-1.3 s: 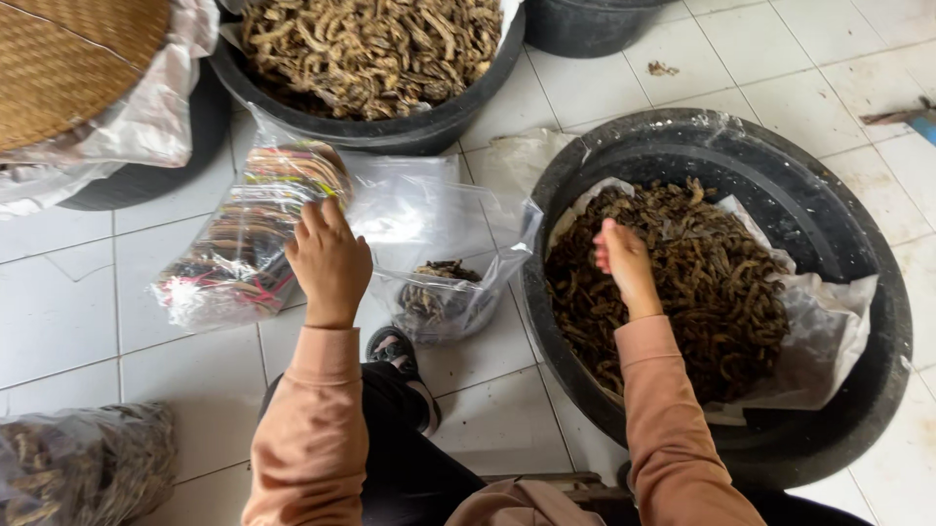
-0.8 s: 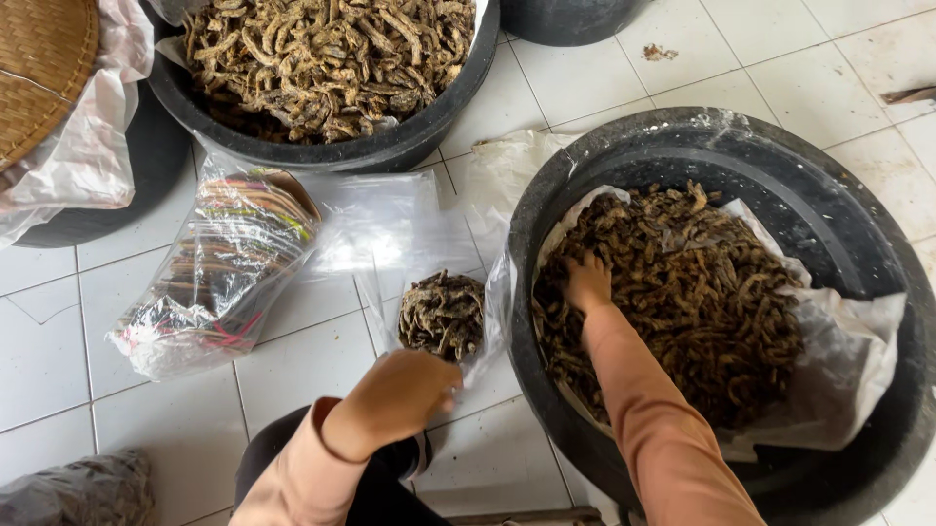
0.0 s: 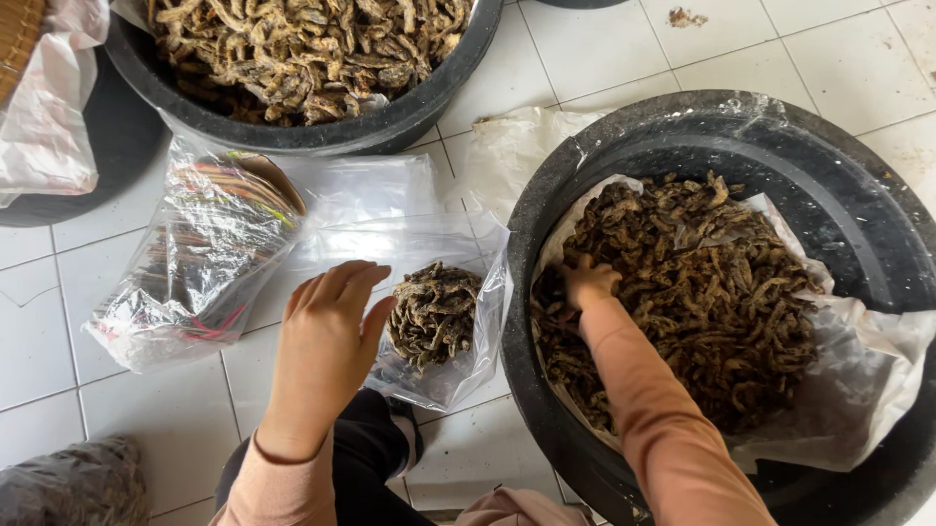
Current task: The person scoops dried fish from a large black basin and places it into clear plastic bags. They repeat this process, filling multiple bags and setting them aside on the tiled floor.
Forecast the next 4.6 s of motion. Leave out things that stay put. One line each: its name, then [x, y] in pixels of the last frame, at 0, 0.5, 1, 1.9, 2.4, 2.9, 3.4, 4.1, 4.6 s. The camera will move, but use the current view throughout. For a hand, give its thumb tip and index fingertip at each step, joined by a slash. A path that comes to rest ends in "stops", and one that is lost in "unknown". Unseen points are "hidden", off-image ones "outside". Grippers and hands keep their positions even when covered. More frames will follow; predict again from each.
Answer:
handful of dried fish: hidden hidden hidden hidden hidden [669, 309] [761, 236] [421, 271] hidden
left hand: [390, 302]/[384, 273] [397, 298]/[386, 273] [391, 296]/[386, 271] [359, 311]/[357, 284] [345, 319]/[333, 265] [328, 297]/[334, 235] [361, 312]/[351, 233] [345, 329]/[337, 242] [322, 351]/[318, 261]
right hand: [569, 324]/[556, 273] [544, 310]/[545, 268] [555, 277]/[559, 257] [571, 291]/[581, 259] [585, 308]/[587, 282] [668, 293]/[674, 284] [790, 214]/[760, 190] [436, 224]/[439, 218] [576, 239]/[599, 193]

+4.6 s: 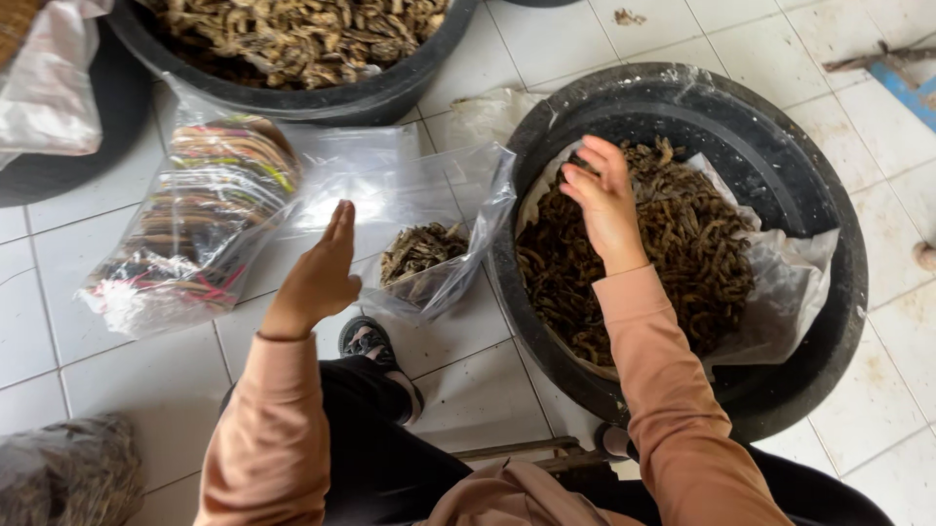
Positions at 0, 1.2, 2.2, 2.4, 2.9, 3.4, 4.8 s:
handful of dried fish: hidden hidden [596, 270] [683, 220] [435, 181] [435, 235] hidden
left hand: [347, 282]/[346, 201] [371, 278]/[364, 203] [375, 251]/[355, 190] [373, 252]/[358, 183] [359, 235]/[353, 166] [350, 243]/[336, 167] [416, 164]/[405, 115]
right hand: [564, 182]/[578, 150] [558, 341]/[535, 291] [584, 281]/[603, 258] [659, 213]/[667, 201] [424, 200]/[414, 173] [444, 232]/[467, 215] [597, 272]/[619, 244]

